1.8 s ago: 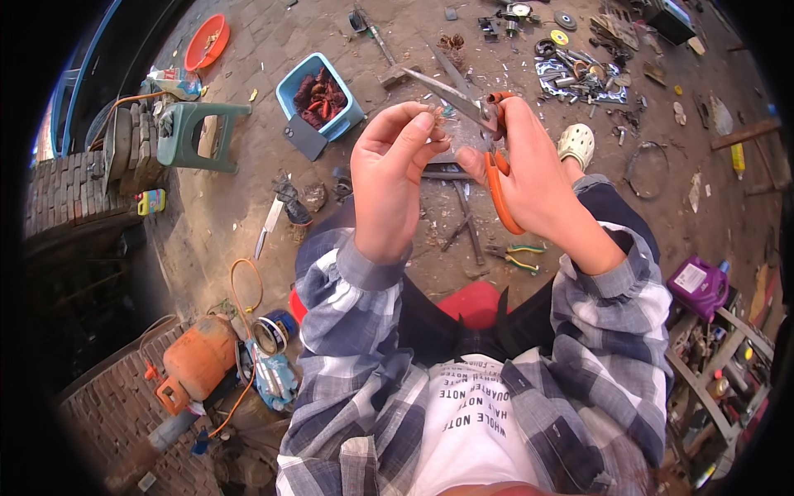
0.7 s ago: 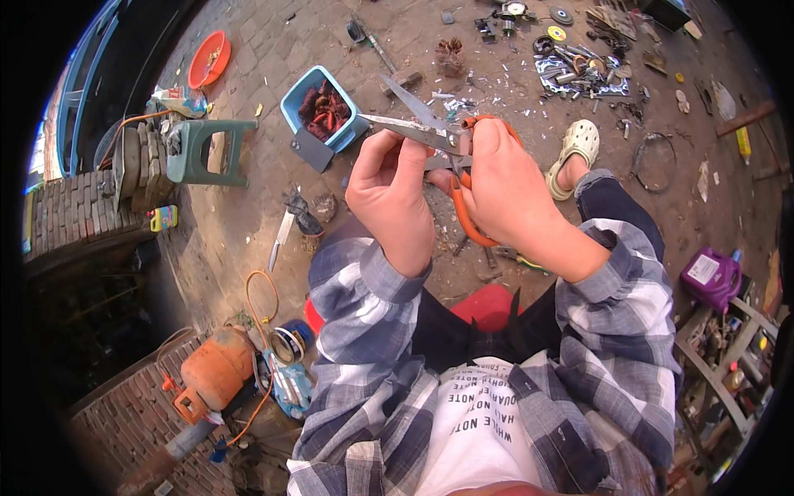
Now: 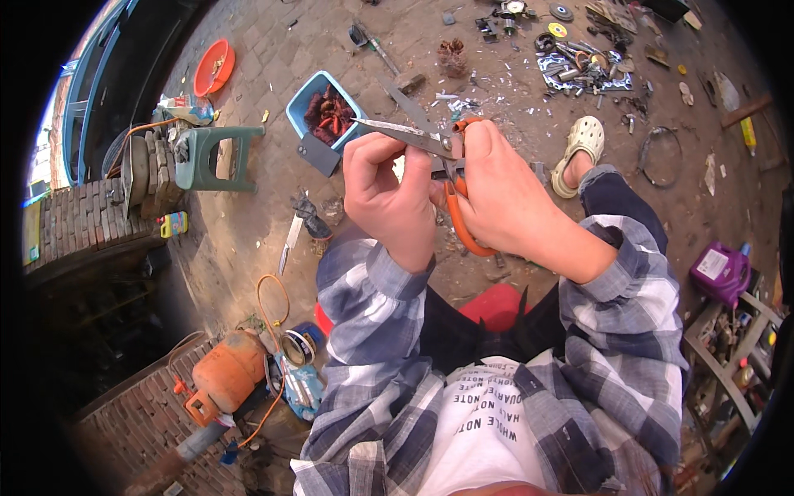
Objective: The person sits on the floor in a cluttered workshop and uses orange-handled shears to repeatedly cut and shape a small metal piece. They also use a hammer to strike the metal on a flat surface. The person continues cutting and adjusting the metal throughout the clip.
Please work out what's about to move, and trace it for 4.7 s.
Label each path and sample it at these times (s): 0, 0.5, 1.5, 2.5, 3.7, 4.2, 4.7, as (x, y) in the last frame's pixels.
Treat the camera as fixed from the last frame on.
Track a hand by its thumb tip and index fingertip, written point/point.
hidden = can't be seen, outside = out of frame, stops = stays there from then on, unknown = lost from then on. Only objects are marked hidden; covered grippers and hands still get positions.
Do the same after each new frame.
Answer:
orange-handled shears: (447, 145) (449, 153) (448, 146) (458, 141) (473, 177) (514, 116) (513, 110)
small metal piece: hidden hidden hidden hidden (440, 152) (449, 142) (465, 147)
left hand: (419, 148)/(403, 145) (412, 148)/(400, 148) (402, 141)/(395, 130) (405, 136)/(405, 126) (428, 150)/(428, 144) (440, 146)/(439, 139) (454, 154)/(452, 143)
right hand: (442, 188)/(469, 148) (436, 193)/(468, 155) (434, 182)/(469, 139) (443, 183)/(475, 127) (452, 189)/(483, 221) (470, 146)/(481, 138) (474, 148)/(479, 141)

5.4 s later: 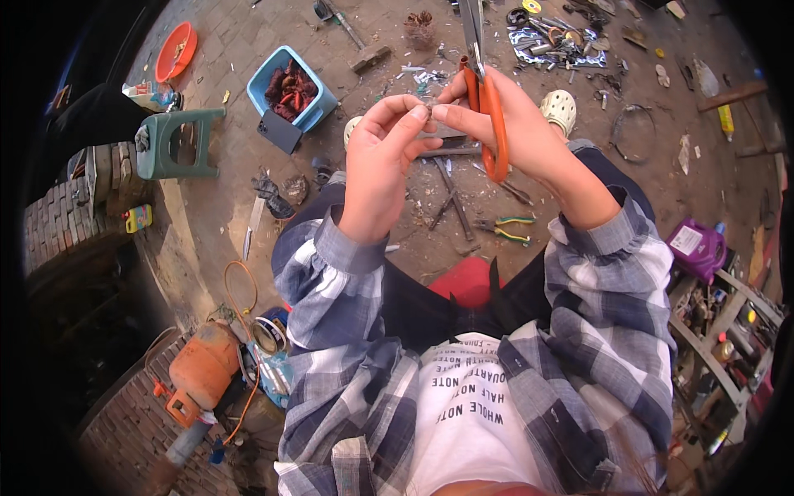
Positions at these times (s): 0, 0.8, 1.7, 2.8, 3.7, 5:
orange-handled shears: (479, 71) (456, 213) (456, 191) stops
small metal piece: (429, 114) (396, 137) (462, 123) hidden (450, 120) hidden
hammer with dark handle: (459, 151) (459, 151) (441, 93) (427, 98) (406, 88) (422, 92)
left hand: (419, 109)/(423, 105) (387, 133)/(391, 131) (458, 123)/(454, 122) (445, 115)/(443, 114) (449, 124)/(446, 117) (460, 119)/(457, 118)
right hand: (443, 110)/(457, 102) (470, 204)/(475, 204) (505, 162)/(495, 169) (488, 150)/(489, 164) (479, 146)/(476, 164) (486, 135)/(482, 156)

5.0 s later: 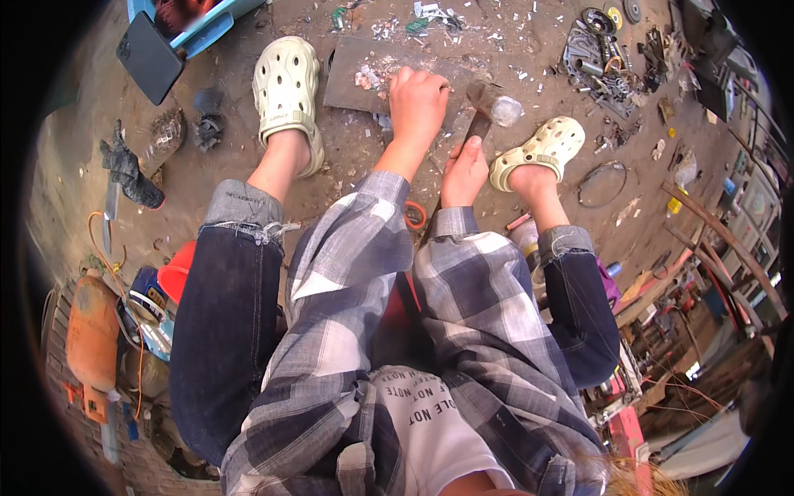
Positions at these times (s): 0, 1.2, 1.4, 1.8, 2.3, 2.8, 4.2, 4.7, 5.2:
small metal piece: hidden hidden hidden hidden hidden hidden hidden (538, 164) (548, 331)
hammer with dark handle: (479, 128) (474, 127) (468, 126) (473, 128) (466, 119) (475, 123) (495, 146) (500, 136) (507, 123)
left hand: (445, 88)/(441, 85) (446, 87)/(442, 86) (447, 88)/(444, 87) (449, 89)/(447, 85) (447, 88)/(444, 85) (444, 85)/(443, 81) (450, 92)/(448, 85) (541, 164)/(540, 147) (547, 344)/(550, 324)
right hand: (473, 135)/(451, 154) (466, 139)/(448, 157) (460, 138)/(446, 155) (459, 135)/(447, 150) (458, 130)/(447, 149) (466, 133)/(450, 150) (491, 130)/(485, 143) (560, 160)/(548, 147) (558, 332)/(558, 317)

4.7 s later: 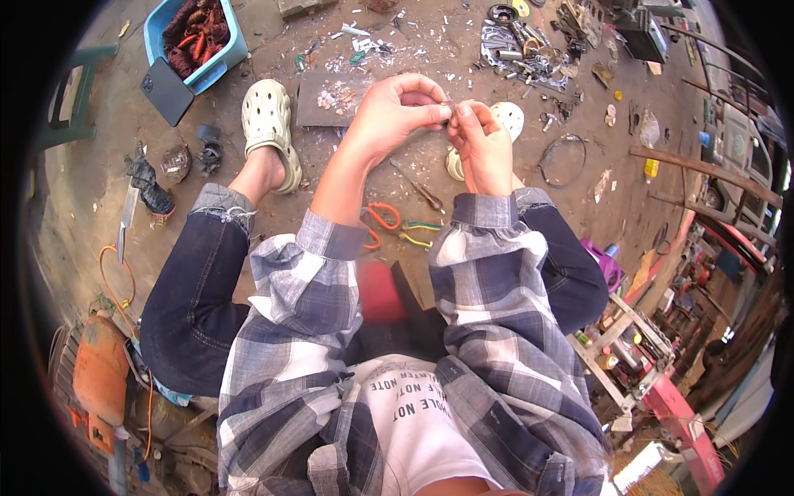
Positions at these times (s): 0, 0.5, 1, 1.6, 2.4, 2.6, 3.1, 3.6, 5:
small metal piece: (448, 117) (483, 224) (476, 343) (451, 351) (431, 303) (427, 300) (425, 296) (421, 285) (426, 287)
left hand: (446, 111)/(443, 102) (480, 228)/(481, 215) (468, 358)/(473, 344) (441, 355)/(447, 345) (417, 306)/(420, 293) (414, 303)/(417, 290) (409, 299)/(412, 290) (409, 289)/(412, 274) (412, 293)/(418, 278)
right hand: (465, 108)/(456, 105) (495, 223)/(491, 212) (488, 336)/(475, 330) (470, 345)/(452, 345) (441, 313)/(451, 315) (435, 306)/(443, 307) (432, 298)/(439, 291) (433, 290)/(434, 279) (440, 287)/(437, 274)

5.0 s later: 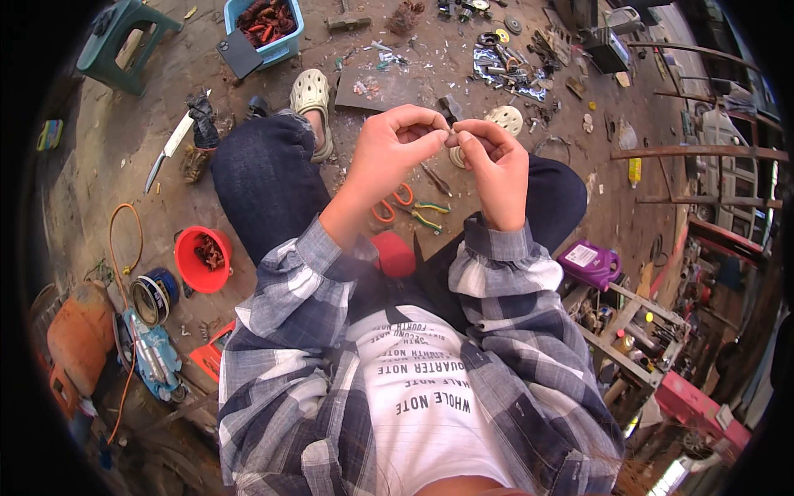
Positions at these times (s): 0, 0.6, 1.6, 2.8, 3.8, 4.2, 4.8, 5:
right hand: (461, 137)/(458, 133) (461, 139)/(460, 136) (455, 152)/(460, 143) (460, 135)/(455, 133) (450, 139)/(453, 132) (450, 140)/(452, 130) (451, 133)/(454, 130) (449, 132)/(452, 128)

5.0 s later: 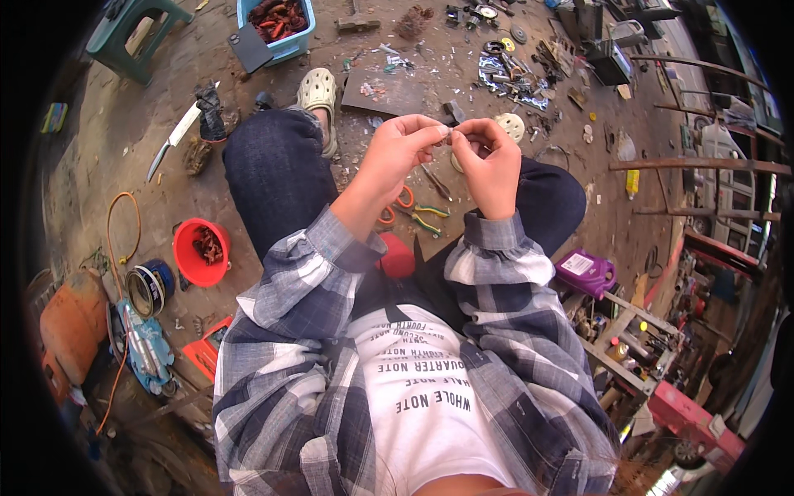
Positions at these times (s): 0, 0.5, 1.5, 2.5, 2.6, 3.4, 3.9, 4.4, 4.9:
orange-handled shears: (395, 205) (395, 205) (395, 205) (415, 128) (440, 110) (588, 67) (530, 82) (511, 86) (529, 70)
small metal piece: (449, 133) (456, 144) (400, 107) (426, 76) (442, 70) (527, 88) (505, 61) (496, 63) (492, 56)
left hand: (442, 129)/(446, 133) (450, 137)/(455, 139) (397, 103)/(401, 101) (423, 69)/(425, 68) (433, 61)/(436, 62) (524, 78)/(525, 82) (501, 50)/(506, 55) (493, 53)/(498, 55) (491, 44)/(494, 49)
right hand: (457, 135)/(459, 132) (464, 144)/(461, 144) (460, 120)/(459, 119) (412, 154)/(419, 155) (428, 135)/(434, 138) (534, 87)/(548, 84) (503, 115)/(528, 84) (488, 116)/(515, 91) (517, 75)/(490, 96)

